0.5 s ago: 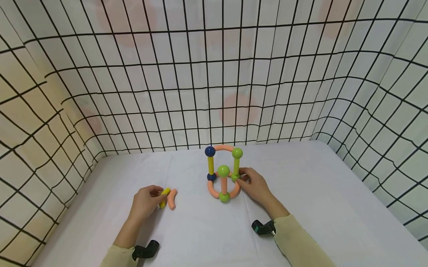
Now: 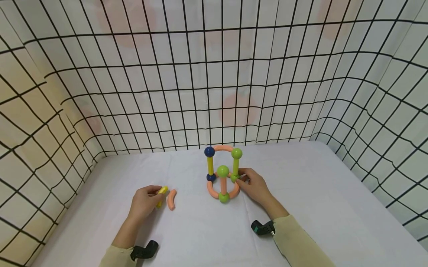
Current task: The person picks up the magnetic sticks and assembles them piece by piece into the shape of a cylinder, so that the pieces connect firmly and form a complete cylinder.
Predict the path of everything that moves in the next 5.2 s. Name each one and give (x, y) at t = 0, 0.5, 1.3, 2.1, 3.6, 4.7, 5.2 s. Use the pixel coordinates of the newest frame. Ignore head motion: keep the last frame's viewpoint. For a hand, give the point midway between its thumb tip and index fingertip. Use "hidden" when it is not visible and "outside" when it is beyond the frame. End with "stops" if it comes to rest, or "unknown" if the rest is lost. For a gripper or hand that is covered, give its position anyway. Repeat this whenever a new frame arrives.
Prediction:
yellow curved magnetic stick: (162, 196) (159, 191) (179, 176) (201, 169) (207, 166) stops
left hand: (166, 192) (164, 187) (181, 173) (203, 163) (207, 160) stops
right hand: (239, 175) (239, 175) (240, 176) (240, 175) (248, 173) (224, 173) (226, 172)

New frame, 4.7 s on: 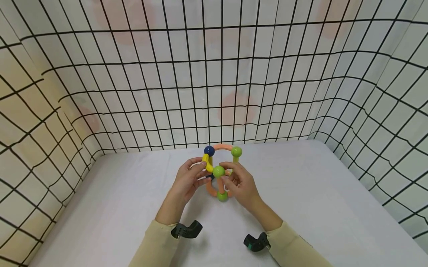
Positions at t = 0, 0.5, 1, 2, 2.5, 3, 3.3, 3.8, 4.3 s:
yellow curved magnetic stick: (207, 164) (207, 163) (206, 164) (206, 164) (206, 164) (207, 163) (206, 163) (204, 158) (203, 151)
left hand: (208, 160) (209, 160) (207, 161) (218, 182) (227, 190) (228, 192) (228, 193) (222, 192) (215, 187)
right hand: (224, 171) (225, 171) (237, 166) (239, 169) (237, 172) (238, 173) (238, 173) (237, 174) (236, 178)

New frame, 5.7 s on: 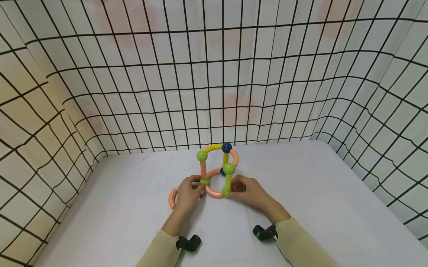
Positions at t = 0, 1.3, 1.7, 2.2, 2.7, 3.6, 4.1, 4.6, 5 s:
pink curved magnetic stick: (171, 199) (171, 199) (171, 199) (172, 198) (172, 199) (181, 183) (189, 174) (200, 172) (204, 169)
left hand: (207, 180) (184, 181) (175, 187) (179, 193) (178, 194) (184, 174) (191, 168) (200, 165) (205, 163)

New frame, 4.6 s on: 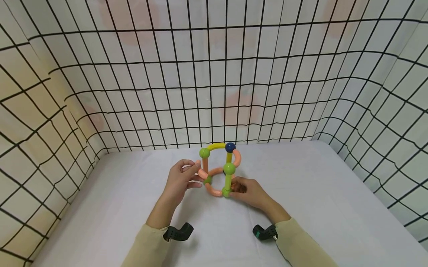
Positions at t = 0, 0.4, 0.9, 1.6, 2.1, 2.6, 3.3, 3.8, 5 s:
pink curved magnetic stick: (201, 171) (205, 168) (208, 166) (208, 165) (208, 165) (208, 165) stops
left hand: (201, 164) (206, 161) (208, 161) (208, 161) (207, 161) (208, 161) (210, 165) (201, 160) (211, 174)
right hand: (232, 190) (231, 189) (231, 189) (241, 172) (241, 165) (234, 169) (233, 168) (245, 163) (230, 188)

